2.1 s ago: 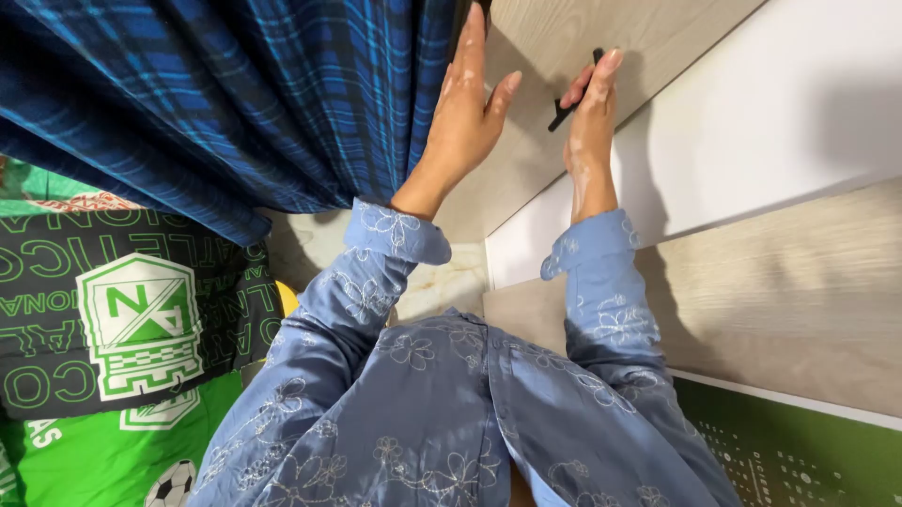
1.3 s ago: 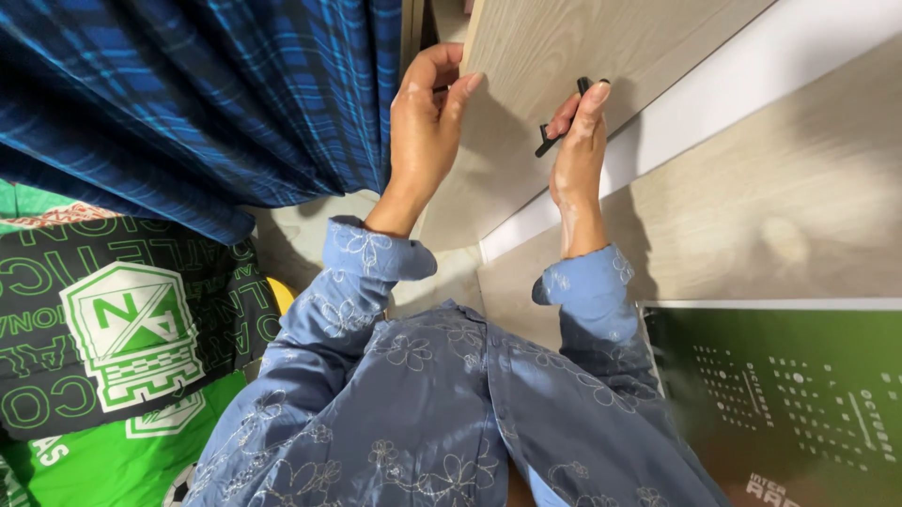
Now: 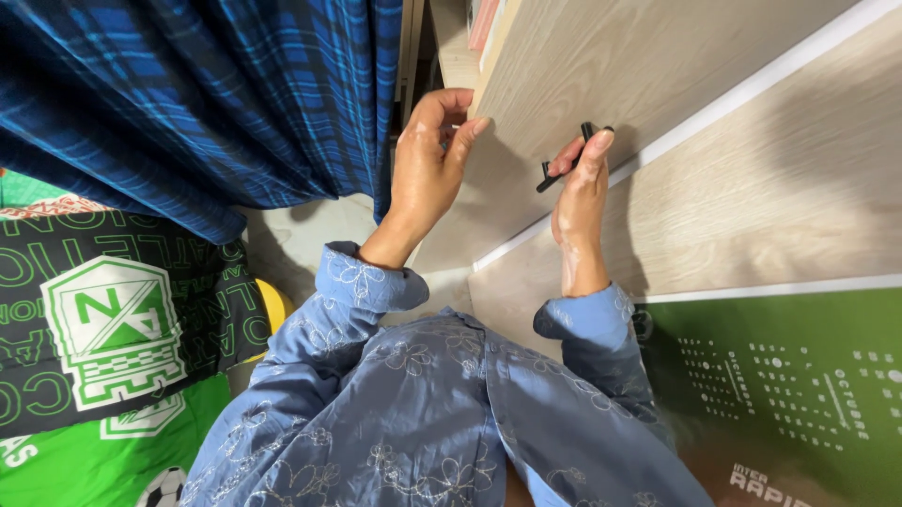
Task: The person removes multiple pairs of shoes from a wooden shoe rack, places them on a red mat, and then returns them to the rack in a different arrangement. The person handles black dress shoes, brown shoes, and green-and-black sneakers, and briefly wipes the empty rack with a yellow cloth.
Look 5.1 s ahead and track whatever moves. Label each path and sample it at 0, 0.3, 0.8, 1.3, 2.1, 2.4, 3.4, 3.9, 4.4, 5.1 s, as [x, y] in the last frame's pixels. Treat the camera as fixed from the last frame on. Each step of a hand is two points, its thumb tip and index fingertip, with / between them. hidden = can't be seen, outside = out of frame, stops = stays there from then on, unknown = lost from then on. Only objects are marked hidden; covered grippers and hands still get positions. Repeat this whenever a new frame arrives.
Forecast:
light wooden cabinet door with black handle: [550, 120] [559, 118] [569, 136] [547, 151] [586, 156] stops
left hand: [482, 120]/[470, 98] [481, 134]/[466, 109] [491, 163]/[474, 125] [378, 144]/[382, 83] [339, 266]/[314, 207] [272, 269]/[235, 209] [251, 291]/[236, 232] [294, 284]/[283, 220] [286, 264]/[276, 201] [308, 257]/[302, 194]
right hand: [613, 139]/[568, 161] [601, 148]/[564, 165] [574, 153]/[658, 109] [480, 131]/[580, 103] [457, 226]/[533, 185] [450, 253]/[522, 213] [440, 260]/[507, 234] [475, 172]/[563, 148] [486, 168]/[576, 153] [477, 159]/[568, 150]

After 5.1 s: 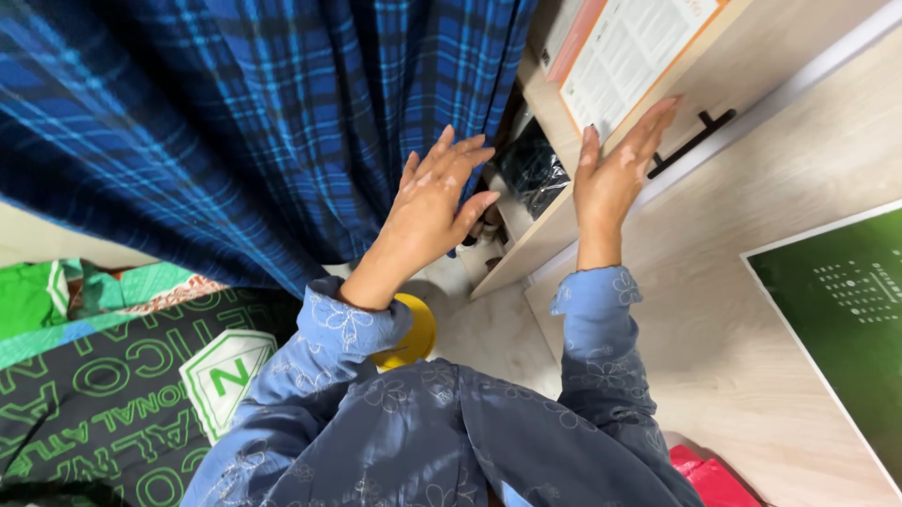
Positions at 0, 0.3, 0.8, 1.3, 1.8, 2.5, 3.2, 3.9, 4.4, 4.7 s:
light wooden cabinet door with black handle: [684, 113] [684, 113] [687, 105] [717, 88] [801, 24] outside outside hidden hidden hidden
left hand: [493, 199]/[487, 152] [500, 198]/[495, 151] [504, 194]/[500, 144] [532, 167]/[531, 113] [556, 118]/[563, 55] [657, 43]/outside outside outside unknown
right hand: [586, 130]/[669, 103] [586, 132]/[670, 98] [589, 133]/[669, 101] [603, 132]/[674, 104] [693, 63]/[817, 36] [721, 102]/[802, 81] [792, 20]/outside outside unknown

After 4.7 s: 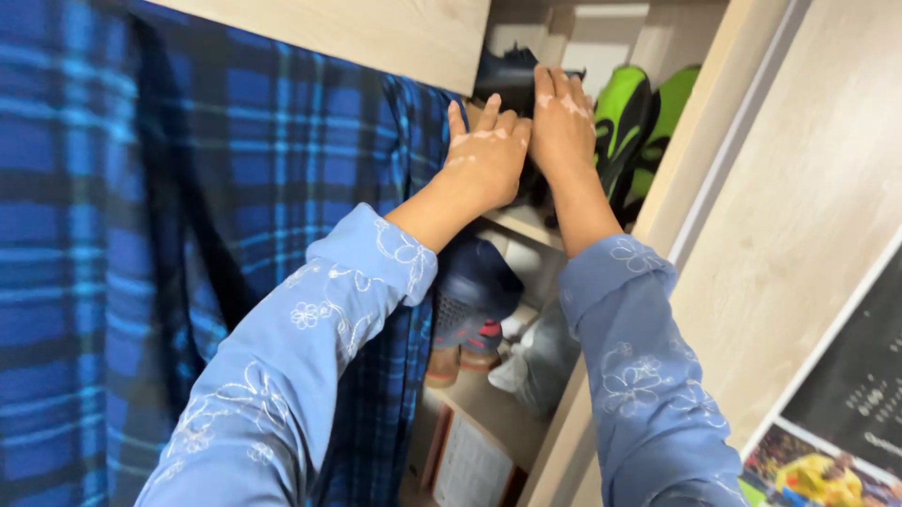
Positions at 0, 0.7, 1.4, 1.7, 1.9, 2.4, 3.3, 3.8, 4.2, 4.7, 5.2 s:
black lace-up dress shoe: [507, 87] [520, 90] [569, 61] [589, 77] [593, 99] [522, 238] [497, 418] [519, 503] outside outside hidden
left hand: [506, 166]/[522, 123] [484, 188]/[506, 132] [499, 167]/[519, 121] [540, 157]/[530, 102] [537, 111]/[528, 98] [478, 242]/[505, 221] [464, 433]/[484, 403] [479, 506]/[504, 473] outside outside outside
right hand: [536, 116]/[542, 66] [524, 111]/[544, 72] [586, 92]/[624, 74] [593, 145]/[637, 128] [593, 190]/[642, 177] [504, 393]/[542, 354] outside/[549, 477] outside outside outside unknown

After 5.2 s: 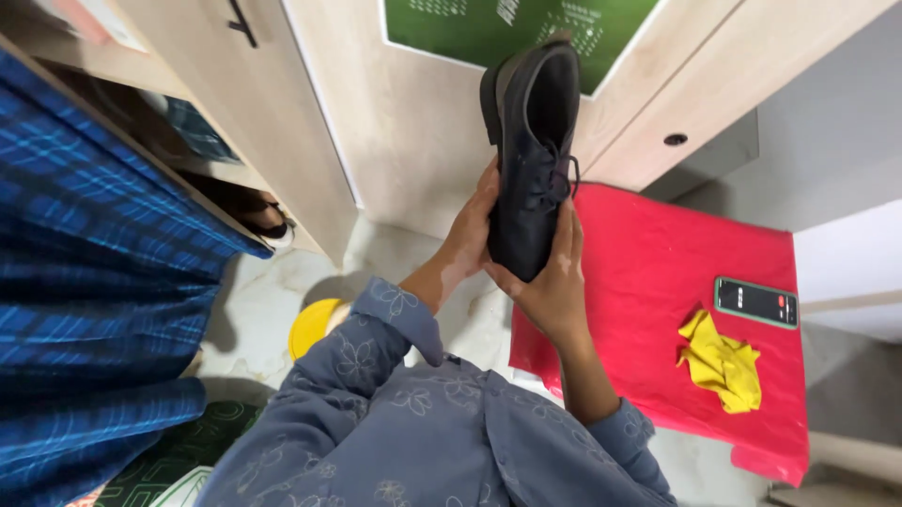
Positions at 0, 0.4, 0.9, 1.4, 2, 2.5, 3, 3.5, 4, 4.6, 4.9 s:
black lace-up dress shoe: [533, 158] [599, 215] [644, 245] [639, 243] [591, 228] stops
left hand: [493, 171]/[512, 148] [561, 218]/[560, 215] [572, 258]/[567, 244] [548, 236]/[549, 224] [450, 155]/[445, 142] [187, 113]/[203, 84] outside unknown
right hand: [488, 266]/[574, 199] [561, 289]/[628, 250] [601, 290]/[659, 274] [603, 289]/[657, 272] [497, 203]/[544, 169] [243, 154]/[231, 68] outside unknown

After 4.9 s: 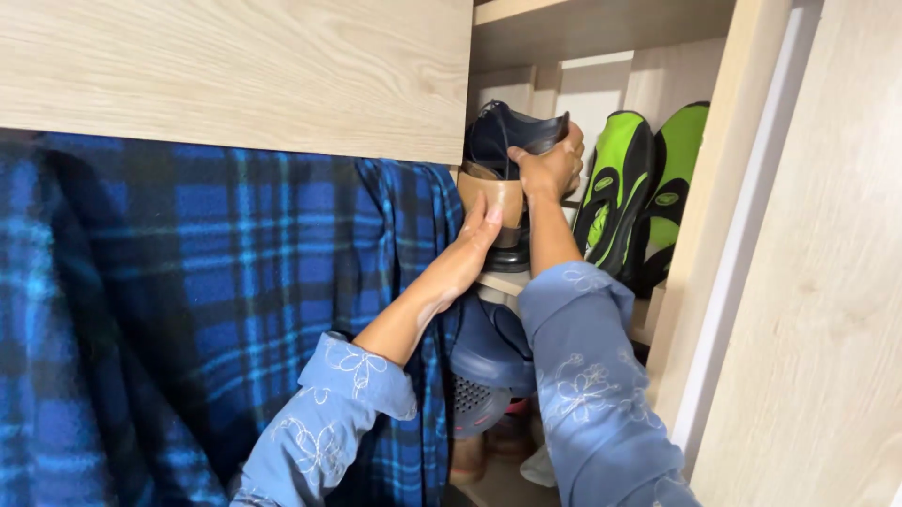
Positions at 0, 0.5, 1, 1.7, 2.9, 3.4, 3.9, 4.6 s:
black lace-up dress shoe: [510, 138] [518, 100] [565, 160] [620, 362] outside hidden hidden hidden
left hand: [496, 208]/[480, 195] [491, 209]/[480, 190] [498, 213]/[503, 197] [558, 411]/[596, 365] outside unknown
right hand: [509, 154]/[573, 125] [513, 132]/[578, 86] [559, 245]/[672, 254] outside unknown

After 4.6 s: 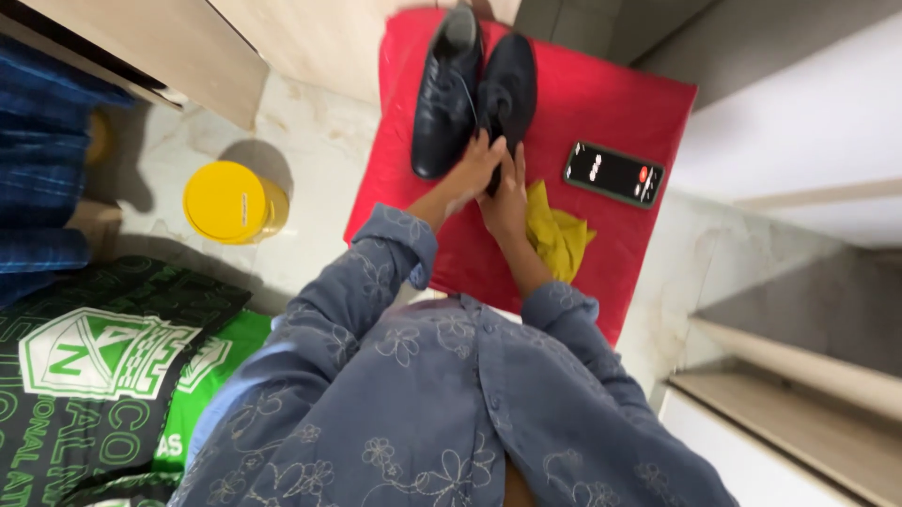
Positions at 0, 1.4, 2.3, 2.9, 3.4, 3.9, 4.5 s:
black lace-up dress shoe: [506, 99] [496, 136] [496, 136] [496, 136] hidden hidden hidden
smartphone in green case: [613, 175] [633, 137] [430, 268] hidden hidden hidden hidden
left hand: [502, 138]/[484, 125] [520, 177]/[497, 128] [209, 206]/[177, 168] outside outside outside outside
right hand: [481, 190]/[503, 146] [604, 154]/[666, 142] [198, 241]/[168, 187] outside outside outside outside

